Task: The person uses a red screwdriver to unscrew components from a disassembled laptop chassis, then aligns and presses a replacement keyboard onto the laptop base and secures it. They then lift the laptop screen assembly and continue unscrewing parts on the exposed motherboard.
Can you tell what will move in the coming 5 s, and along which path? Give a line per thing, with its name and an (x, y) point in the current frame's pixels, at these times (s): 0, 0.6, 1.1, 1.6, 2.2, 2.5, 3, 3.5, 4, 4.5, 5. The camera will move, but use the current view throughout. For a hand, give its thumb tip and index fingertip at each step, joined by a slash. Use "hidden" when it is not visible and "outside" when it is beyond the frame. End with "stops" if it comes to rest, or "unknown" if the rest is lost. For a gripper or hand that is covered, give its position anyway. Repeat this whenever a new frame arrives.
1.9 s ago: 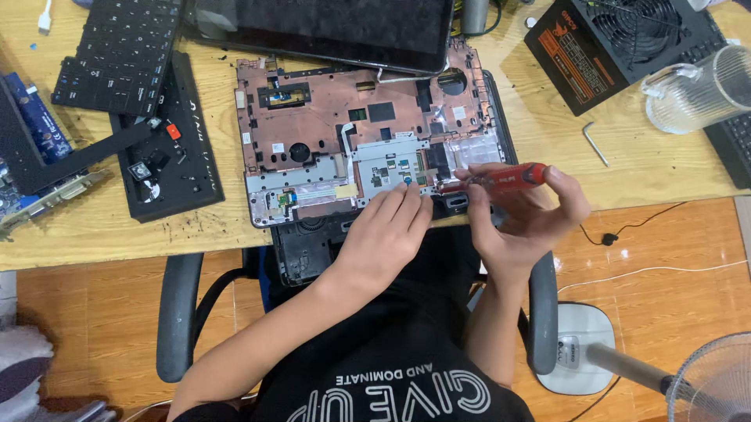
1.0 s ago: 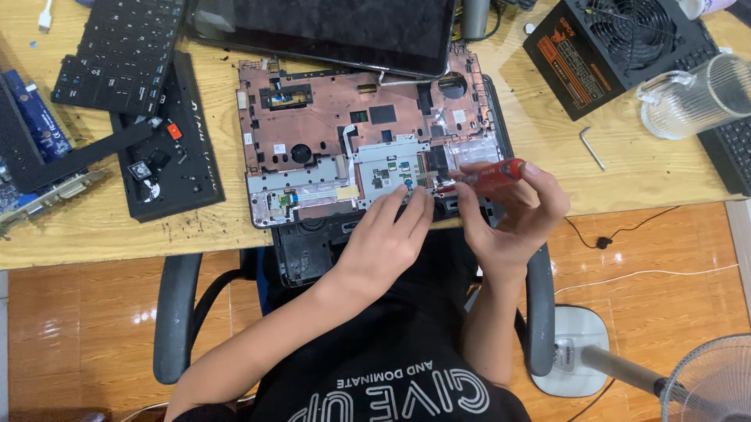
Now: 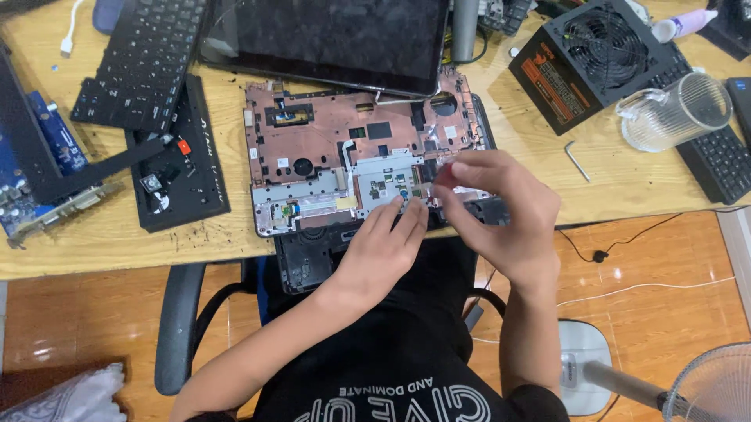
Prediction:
red screwdriver: (445, 178) (455, 178) (460, 188) (454, 191) (464, 187) (467, 187) (467, 187) (455, 185) (464, 185) (456, 187) (454, 191)
right hand: (438, 189)/(462, 169) (462, 185)/(468, 143) (466, 194)/(486, 168) (469, 197)/(466, 170) (476, 195)/(479, 159) (479, 193)/(485, 154) (473, 191)/(485, 158) (466, 190)/(469, 154) (471, 186)/(486, 158) (466, 186)/(478, 165) (467, 190)/(478, 158)

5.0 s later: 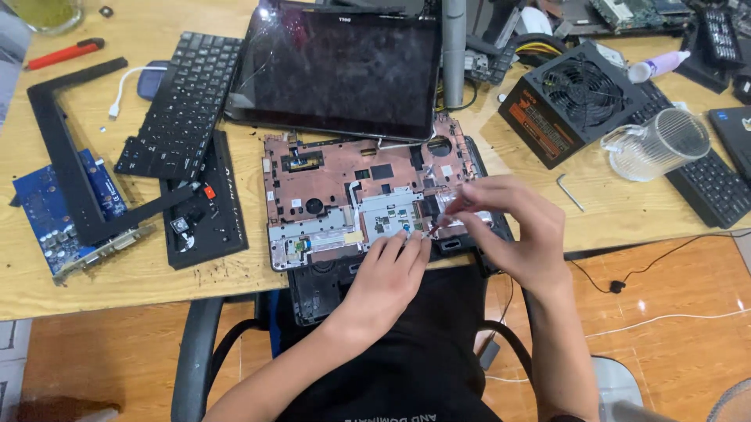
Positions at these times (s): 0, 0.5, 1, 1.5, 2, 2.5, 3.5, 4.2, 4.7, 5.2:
red screwdriver: (447, 216) (450, 212) (448, 214) (448, 211) (447, 212) (454, 218) (450, 215) (442, 217) (454, 203) (489, 193)
left hand: (406, 275)/(423, 237) (407, 274)/(422, 237) (412, 273)/(421, 237) (412, 273)/(422, 235) (414, 273)/(422, 236) (411, 279)/(422, 239) (409, 277)/(422, 239) (408, 275)/(419, 237) (404, 259)/(394, 211) (401, 248)/(396, 220)
right hand: (459, 214)/(465, 185) (464, 216)/(461, 186) (453, 217)/(461, 194) (458, 216)/(467, 195) (453, 220)/(459, 197) (469, 227)/(466, 198) (463, 222)/(464, 204) (451, 224)/(453, 204) (469, 212)/(489, 188) (506, 198)/(544, 196)

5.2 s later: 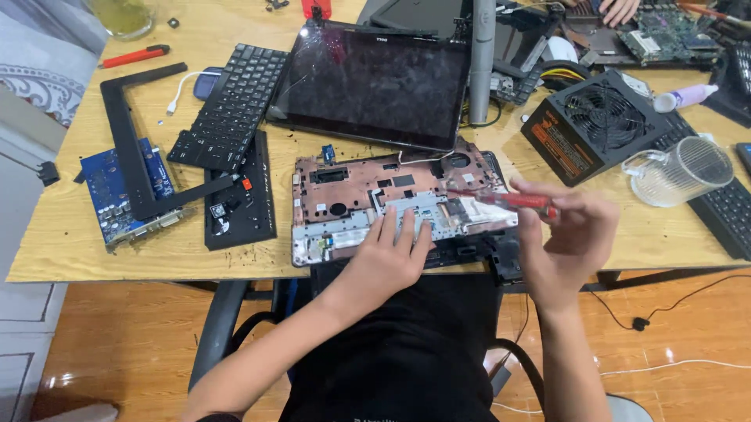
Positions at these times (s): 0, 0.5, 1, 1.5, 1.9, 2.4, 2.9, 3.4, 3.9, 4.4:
red screwdriver: (510, 199) (555, 275) (629, 277) (590, 276) (549, 282) (514, 286) (560, 289) (583, 279) (563, 264) (549, 254)
black laptop palmrest with copper underside: (399, 205) (416, 210) (414, 210) (469, 124) (331, 136) (358, 179) (395, 194) (387, 205) (409, 202) (408, 205)
left hand: (424, 249)/(421, 222) (434, 255)/(428, 232) (430, 259)/(425, 237) (376, 213)/(388, 169) (322, 194)/(328, 179) (372, 232)/(384, 222) (408, 264)/(413, 247) (416, 268)/(420, 249) (425, 298)/(419, 273) (432, 325)/(435, 277)
right hand: (526, 206)/(561, 204) (470, 334)/(487, 326) (510, 275)/(496, 241) (491, 265)/(478, 248) (407, 288)/(426, 218) (432, 276)/(412, 216) (474, 273)/(438, 225) (490, 276)/(449, 232) (481, 254)/(445, 226) (474, 251)/(441, 222)

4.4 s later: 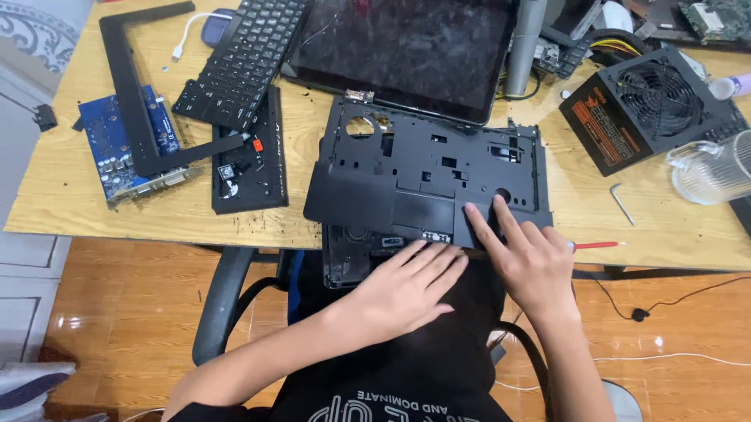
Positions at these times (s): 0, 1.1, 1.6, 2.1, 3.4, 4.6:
red screwdriver: (587, 246) (461, 198) (351, 90) (285, 61) (541, 173) (578, 214)
black laptop palmrest with copper underside: (429, 178) (419, 189) (439, 192) stops
black laptop keyboard: (241, 59) (241, 59) (248, 38) (251, 34) (428, 161) (456, 178)
left hand: (450, 309)/(458, 260) (352, 210)/(352, 189) (269, 116)/(211, 43) (261, 92)/(197, 29) (410, 204)/(424, 187) (443, 261)/(458, 235)
right hand: (501, 235)/(469, 202) (374, 228)/(368, 211) (270, 96)/(257, 70) (260, 61)/(249, 36) (485, 170)/(485, 142) (560, 148)/(553, 160)

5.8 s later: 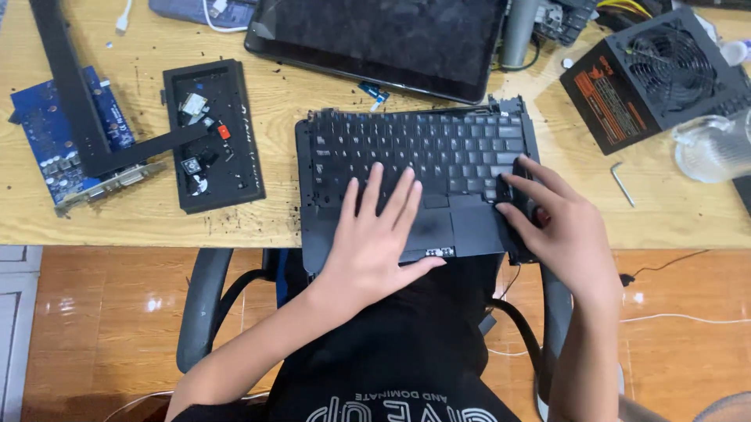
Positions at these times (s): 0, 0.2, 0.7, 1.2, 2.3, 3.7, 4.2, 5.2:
red screwdriver: (541, 216) (544, 215) (545, 178) hidden hidden hidden hidden hidden
black laptop palmrest with copper underside: (420, 190) (420, 190) (424, 187) (422, 182) (422, 186) (431, 175) (431, 186) (407, 193)
black laptop keyboard: (418, 158) (418, 161) (415, 155) (416, 156) (414, 155) (410, 145) (408, 151) (411, 159)
left hand: (438, 261)/(412, 184) (424, 238)/(397, 176) (353, 183)/(317, 117) (352, 181)/(354, 139) (454, 178)/(437, 112) (454, 158)/(447, 95) (449, 142)/(435, 104) (342, 168)/(336, 125)
right hand: (502, 209)/(506, 176) (506, 202)/(510, 175) (503, 170)/(521, 134) (494, 227)/(515, 176) (481, 261)/(499, 204) (493, 243)/(531, 177) (495, 246)/(531, 179) (495, 253)/(528, 184)

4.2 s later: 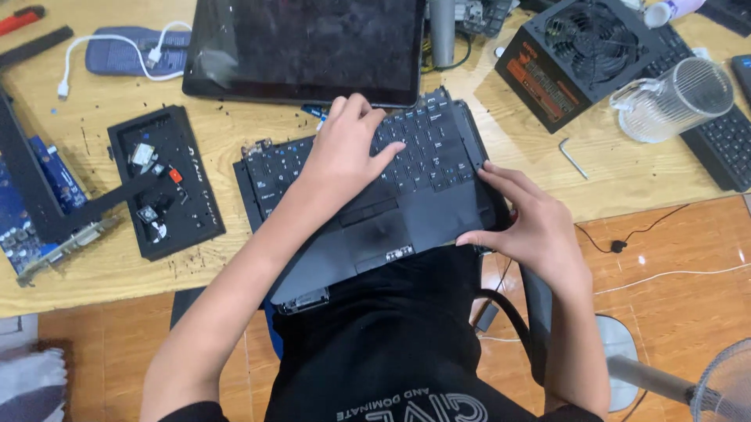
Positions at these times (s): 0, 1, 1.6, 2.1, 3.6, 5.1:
black laptop palmrest with copper underside: (370, 199) (372, 202) (376, 201) (376, 201) (371, 198) (384, 223)
black laptop keyboard: (360, 164) (364, 171) (363, 171) (366, 170) (363, 169) (372, 198)
left hand: (400, 149)/(381, 114) (298, 191)/(287, 150) (299, 217)/(277, 148) (311, 196)/(288, 152) (375, 200)/(369, 126) (379, 155)/(367, 149)
right hand: (460, 243)/(483, 172) (462, 250)/(483, 177) (465, 250)/(486, 178) (465, 248)/(485, 175) (461, 245)/(473, 177) (447, 271)/(419, 225)

